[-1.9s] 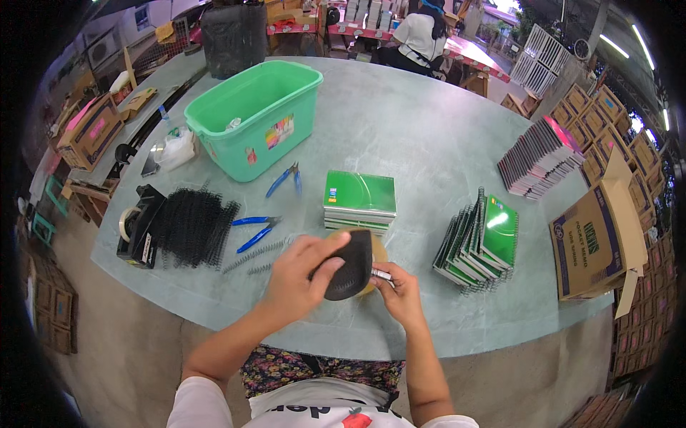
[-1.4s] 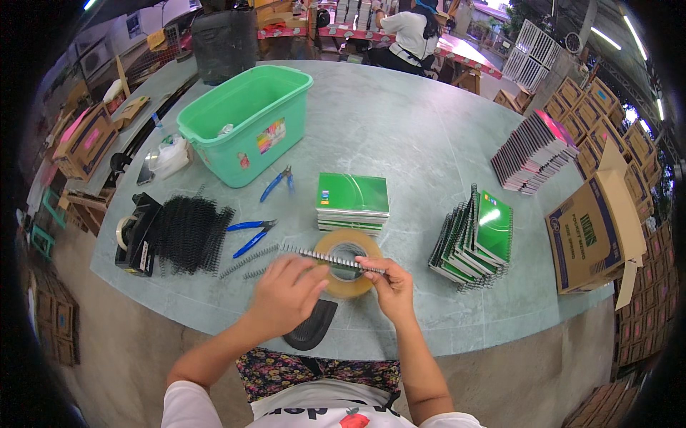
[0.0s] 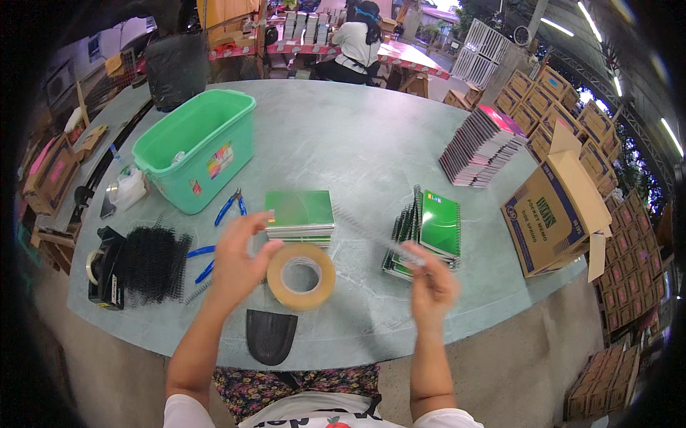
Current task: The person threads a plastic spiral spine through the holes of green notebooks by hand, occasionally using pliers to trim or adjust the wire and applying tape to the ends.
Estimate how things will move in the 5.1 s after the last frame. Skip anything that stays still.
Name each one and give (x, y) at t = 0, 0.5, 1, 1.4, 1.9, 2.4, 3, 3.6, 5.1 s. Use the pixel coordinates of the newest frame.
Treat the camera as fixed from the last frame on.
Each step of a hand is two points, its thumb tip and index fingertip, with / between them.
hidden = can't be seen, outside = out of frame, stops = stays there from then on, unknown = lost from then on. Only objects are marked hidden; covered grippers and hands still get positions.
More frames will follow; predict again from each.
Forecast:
green notebook: (386, 242) (443, 218) stops
green notebook: (299, 209) (305, 209) (357, 262) (292, 274) (294, 272) (296, 273) (293, 271) (293, 277) (294, 277)
black spiral coil: (377, 234) (422, 218) stops
black spiral coil: (215, 290) (215, 290) (215, 290) (230, 290) (225, 278) (221, 281) (215, 278) (214, 280) (210, 275)
left hand: (282, 249)/(273, 224) (292, 234)/(290, 214) (326, 278)/(328, 270) (259, 283)/(258, 278) (256, 281)/(255, 259) (259, 279)/(258, 269) (256, 279)/(252, 266) (258, 277)/(255, 269) (274, 303)/(268, 292)
right hand: (412, 263)/(410, 250) (429, 248)/(434, 240) (371, 261)/(379, 241) (302, 276)/(300, 264) (281, 275)/(279, 267) (279, 274)/(276, 266) (267, 271)/(272, 262) (271, 270)/(272, 262) (273, 274)/(278, 269)

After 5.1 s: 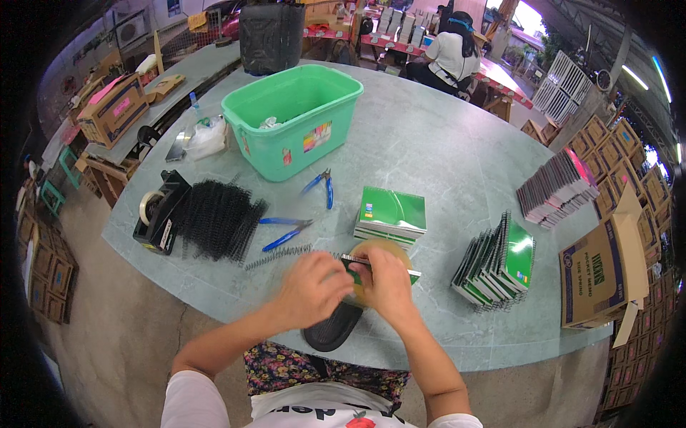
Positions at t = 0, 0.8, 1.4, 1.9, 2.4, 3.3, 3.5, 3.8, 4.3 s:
black rubber pad: (332, 327) (333, 317) (350, 277) (351, 293) (366, 302) (331, 325) stops
black spiral coil: (312, 254) (322, 256) (324, 251) (343, 264) (355, 263) (358, 268) (366, 260) (372, 269) (365, 264)
left hand: (349, 292)/(346, 280) (328, 316)/(328, 289) (330, 283)/(340, 261) (339, 295)/(354, 273) (355, 302)/(374, 285) (336, 310)/(339, 298) (355, 296)/(357, 278) (370, 279)/(372, 259) (400, 291)/(402, 277)
right hand: (353, 263)/(359, 259) (357, 267)/(362, 259) (380, 280)/(380, 267) (386, 282)/(385, 271) (385, 284)/(384, 272) (379, 284)/(376, 269) (387, 279)/(389, 256) (388, 287)/(390, 265) (392, 285)/(388, 280)

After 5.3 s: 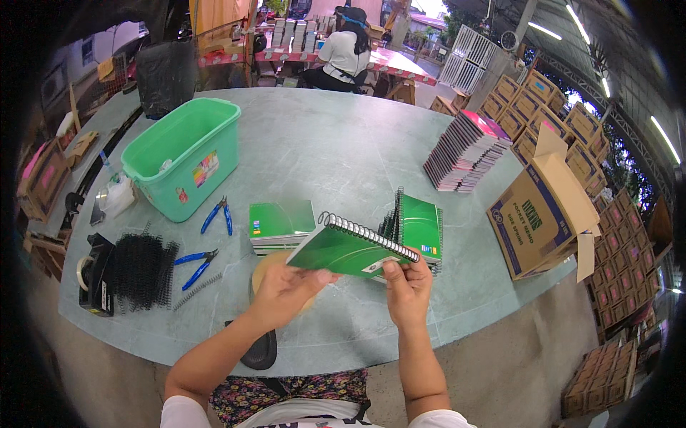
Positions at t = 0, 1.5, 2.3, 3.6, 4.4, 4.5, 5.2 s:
green notebook: (348, 250) (425, 232) stops
green notebook: (282, 218) (282, 218) (309, 279) (288, 284) stops
black spiral coil: (367, 234) (404, 226) hidden hidden hidden hidden hidden
black spiral coil: (197, 289) (197, 289) (197, 289) (225, 308) (223, 304) (222, 285) (223, 289)
left hand: (324, 277)/(334, 262) (398, 231)/(383, 205) (257, 289)/(258, 283) (229, 277)/(240, 299) (237, 280)/(234, 285) (239, 279)/(234, 275) (232, 282)/(232, 282)
right hand: (383, 265)/(388, 248) (442, 246)/(455, 230) (309, 270)/(308, 262) (265, 291)/(256, 279) (264, 291)/(256, 280) (264, 289)/(257, 279) (257, 290)/(253, 280)

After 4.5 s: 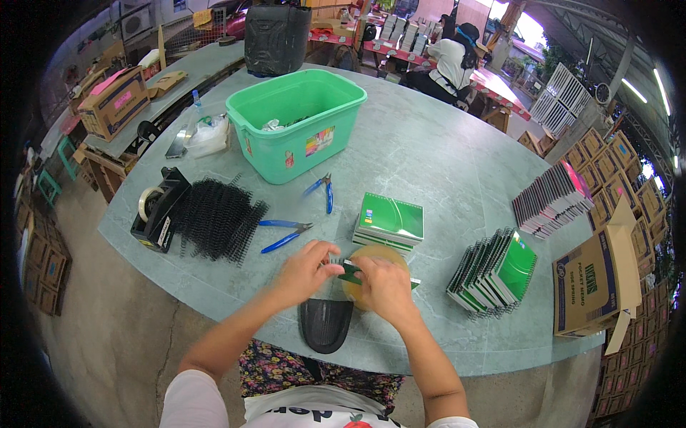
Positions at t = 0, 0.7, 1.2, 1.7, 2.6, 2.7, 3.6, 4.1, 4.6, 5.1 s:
black rubber pad: (326, 324) (326, 324) (326, 324) (326, 324) (326, 324) (327, 326) (344, 256) (349, 257) (376, 273) (346, 319)
green notebook: (377, 277) (377, 278) (377, 281) (374, 279) (377, 276) (376, 278) (381, 280) (379, 279) (390, 283) (365, 283)
black spiral coil: (319, 262) (315, 266) (312, 263) (321, 254) (309, 260) (307, 264) (361, 263) (368, 271) (360, 273) (353, 275)
left hand: (341, 262)/(334, 256) (328, 261)/(325, 262) (337, 270)/(335, 260) (341, 265)/(335, 257) (322, 314)/(321, 293) (320, 316)/(319, 294) (336, 273)/(351, 251) (346, 271)/(360, 246) (360, 271)/(372, 250) (345, 312)/(357, 293)
right hand: (358, 277)/(355, 266) (352, 276)/(351, 266) (347, 272)/(353, 260) (357, 279)/(364, 267) (354, 271)/(362, 265) (355, 271)/(363, 264) (391, 287)/(391, 274) (383, 287)/(383, 274) (383, 292)/(380, 279) (378, 292)/(373, 275)

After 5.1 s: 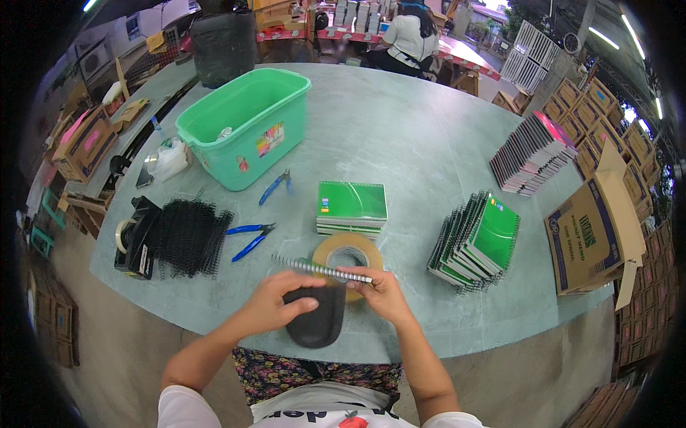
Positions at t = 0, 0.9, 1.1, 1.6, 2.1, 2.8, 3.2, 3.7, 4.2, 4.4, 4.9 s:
green notebook: (334, 275) (331, 268) (331, 269) (350, 272) (498, 223) stops
green notebook: (352, 200) (352, 200) (352, 200) (352, 200) (350, 199) (387, 264) (340, 261) (346, 264) stops
black spiral coil: (322, 269) (323, 260) (324, 262) (340, 267) (478, 218) hidden hidden hidden hidden hidden hidden
black spiral coil: hidden hidden hidden hidden hidden hidden hidden (248, 253) (285, 268) (280, 268) (285, 263)
left hand: (315, 309)/(324, 287) (369, 282)/(368, 270) (368, 282)/(368, 270) (366, 280)/(372, 262) (350, 241)/(354, 219) (350, 276)/(352, 271) (234, 247)/(228, 243) (256, 251)/(257, 241) (302, 265)/(298, 254) (302, 268)/(299, 264) (303, 269)/(299, 257)
right hand: (351, 281)/(343, 265) (363, 281)/(356, 275) (364, 283)/(357, 275) (383, 283)/(375, 267) (467, 248)/(480, 231) (396, 266)/(397, 259) (344, 267)/(343, 257) (332, 262)/(329, 252) (328, 270)/(322, 259) (333, 275)/(321, 262) (331, 278)/(318, 261)

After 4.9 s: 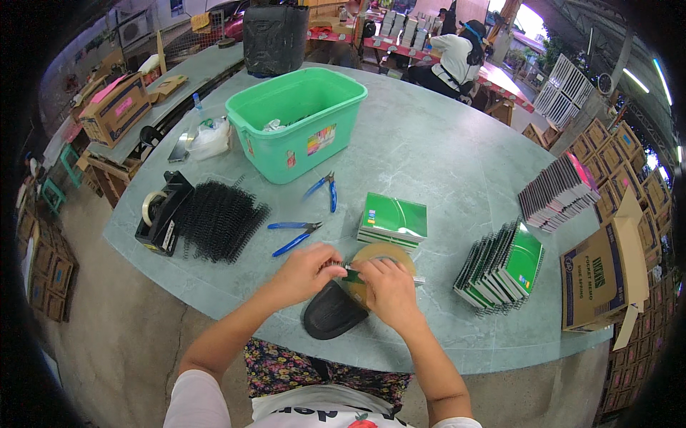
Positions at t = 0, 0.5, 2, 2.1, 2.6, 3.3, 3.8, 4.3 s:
black rubber pad: (333, 311) (333, 311) (359, 307) (367, 269) (391, 280) (351, 340) stops
green notebook: (383, 276) (383, 273) (376, 274) (386, 278) (399, 283) (383, 278) (386, 276) (373, 273)
black spiral coil: (325, 263) (323, 263) (359, 261) (381, 273) (358, 262) (378, 275) (377, 268) (367, 261)
left hand: (342, 272)/(339, 259) (333, 272)/(330, 262) (349, 288)/(369, 270) (352, 279)/(370, 259) (367, 270)/(384, 248) (375, 284)/(375, 267) (394, 286)/(396, 267) (409, 291)/(413, 282)
right hand: (366, 284)/(357, 267) (353, 272)/(359, 258) (392, 283)/(391, 269) (392, 284)/(393, 271) (392, 289)/(390, 277) (393, 285)/(393, 270) (393, 287)/(393, 281) (400, 287)/(397, 284)

